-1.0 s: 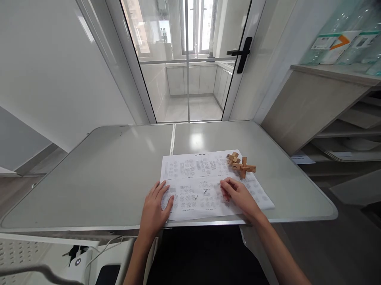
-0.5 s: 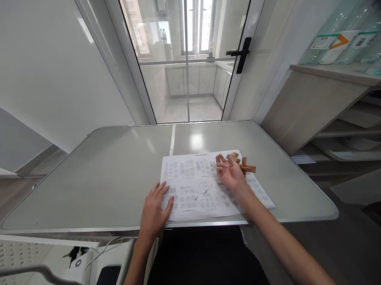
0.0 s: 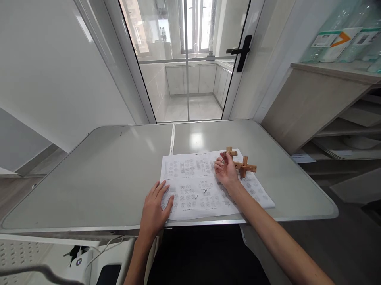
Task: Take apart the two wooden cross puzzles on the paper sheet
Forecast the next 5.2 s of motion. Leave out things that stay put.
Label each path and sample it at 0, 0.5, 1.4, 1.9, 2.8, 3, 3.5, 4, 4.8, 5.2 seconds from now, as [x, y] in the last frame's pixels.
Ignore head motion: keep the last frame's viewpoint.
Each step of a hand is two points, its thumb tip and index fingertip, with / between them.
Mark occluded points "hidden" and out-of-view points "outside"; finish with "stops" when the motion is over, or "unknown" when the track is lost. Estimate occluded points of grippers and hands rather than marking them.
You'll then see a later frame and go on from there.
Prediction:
light wooden cross puzzle: [229, 154] [197, 162] [191, 164] [192, 163] [195, 162] [194, 163] [193, 164] [195, 165] [195, 165] [197, 168]
left hand: [173, 197]/[170, 186] [183, 184]/[181, 173] [193, 170]/[194, 158] [196, 171]/[193, 154] [199, 170]/[197, 157] [199, 169]/[194, 155] [199, 171]/[198, 157] [198, 173]/[197, 158] [197, 170]/[198, 159] [195, 171]/[201, 162]
right hand: [226, 149]/[223, 155] [199, 170]/[206, 176] [193, 173]/[198, 177] [195, 168]/[195, 170] [198, 168]/[201, 168] [197, 168]/[199, 165] [199, 162]/[200, 163] [200, 162]/[200, 164] [200, 162]/[207, 170] [202, 160]/[207, 172]

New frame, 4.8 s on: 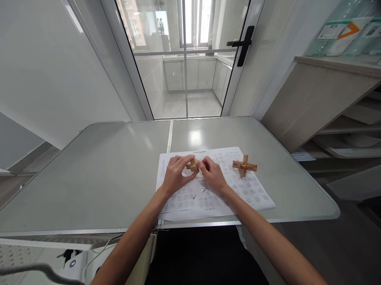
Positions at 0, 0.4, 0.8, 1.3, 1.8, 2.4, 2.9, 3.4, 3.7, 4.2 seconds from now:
left hand: [194, 169]/[196, 158] [193, 170]/[199, 161] [199, 177]/[198, 159] [199, 175]/[197, 155] [196, 173]/[194, 153] [196, 171]/[195, 154] [198, 174]/[198, 157] [194, 167]/[192, 151] [196, 170]/[194, 153] [197, 171]/[195, 156]
right hand: [198, 161]/[205, 169] [200, 159]/[205, 171] [200, 159]/[207, 170] [205, 156]/[206, 165] [199, 159]/[201, 171] [201, 157]/[199, 162] [198, 160]/[197, 159] [198, 159]/[195, 162] [199, 161]/[200, 167] [200, 162]/[202, 168]

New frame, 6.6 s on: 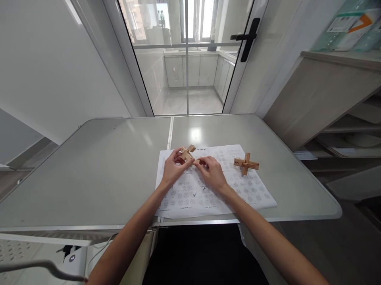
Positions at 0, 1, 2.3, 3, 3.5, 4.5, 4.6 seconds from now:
light wooden cross puzzle: [187, 154] [193, 159] [192, 160] [190, 163] [191, 163] [189, 165] [188, 166]
left hand: [193, 159]/[186, 149] [198, 166]/[192, 153] [196, 168]/[191, 154] [192, 170]/[184, 162] [194, 170]/[185, 162] [195, 169]/[190, 159] [194, 167]/[190, 158]
right hand: [195, 163]/[195, 163] [200, 158]/[197, 156] [206, 155]/[204, 157] [202, 157]/[204, 159] [201, 159]/[203, 161] [196, 164]/[196, 165] [197, 164]/[196, 166]

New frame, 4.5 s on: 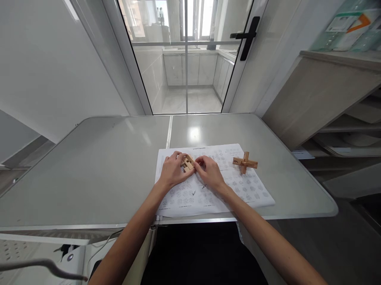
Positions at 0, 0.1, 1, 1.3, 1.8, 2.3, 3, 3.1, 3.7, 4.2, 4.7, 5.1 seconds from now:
light wooden cross puzzle: [188, 164] [187, 165] [175, 156] [173, 156] [171, 156] stops
left hand: [194, 168]/[189, 158] [193, 166]/[189, 157] [183, 157]/[173, 150] [180, 156]/[170, 149] [178, 156]/[168, 150] [188, 162]/[184, 170] [189, 172]/[183, 178] stops
right hand: [195, 163]/[195, 164] [196, 163]/[195, 165] [197, 163]/[195, 165] [197, 163]/[195, 165] [197, 164]/[195, 166] [197, 164]/[195, 166] [197, 164]/[195, 167] [198, 165]/[195, 167] [197, 164]/[195, 167] [197, 164]/[195, 167] [224, 164]/[223, 163] [237, 170]/[245, 161]

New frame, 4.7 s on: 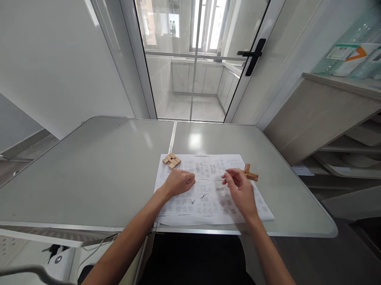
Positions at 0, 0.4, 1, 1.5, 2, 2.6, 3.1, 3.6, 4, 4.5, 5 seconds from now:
darker brown wooden cross puzzle: [246, 173] [245, 174] [237, 173] [213, 184] [206, 188] [207, 186] stops
left hand: [189, 179]/[185, 184] [189, 178]/[185, 184] [190, 178]/[185, 184] [206, 198]/[208, 169] [204, 211]/[215, 181] [206, 207]/[213, 176] [208, 208]/[213, 178] [208, 210]/[213, 178] [209, 213]/[214, 178] [209, 212]/[214, 179] [210, 204]/[212, 174]
right hand: [227, 174]/[226, 173] [240, 181]/[248, 172] [234, 185]/[236, 180] [220, 191]/[222, 198] [213, 196]/[217, 204] [216, 192]/[214, 187] [216, 189]/[214, 186] [217, 189]/[215, 186] [219, 190]/[217, 187] [234, 189]/[231, 184] [230, 190]/[230, 189]

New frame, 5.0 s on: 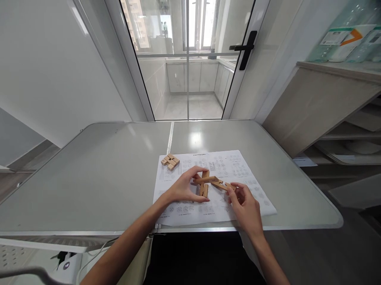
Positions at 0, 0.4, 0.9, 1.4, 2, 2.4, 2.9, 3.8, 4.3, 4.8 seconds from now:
darker brown wooden cross puzzle: [208, 184] [208, 185] [209, 190] [210, 193] [211, 194] [212, 194] [212, 195] [216, 190] stops
left hand: [209, 202]/[210, 172] [211, 205]/[213, 174] [210, 211]/[216, 179] [211, 215]/[217, 179] [212, 218]/[218, 182] [212, 220]/[219, 183] [213, 219]/[220, 183] [216, 206]/[218, 178] [216, 200]/[214, 198] [216, 198]/[219, 191]
right hand: [228, 187]/[230, 185] [222, 190]/[222, 190] [222, 193]/[221, 187] [222, 195]/[221, 196] [221, 195]/[223, 197] [223, 194]/[225, 197] [223, 194]/[225, 197] [227, 193]/[229, 194] [230, 196]/[230, 195] [223, 199]/[223, 190]

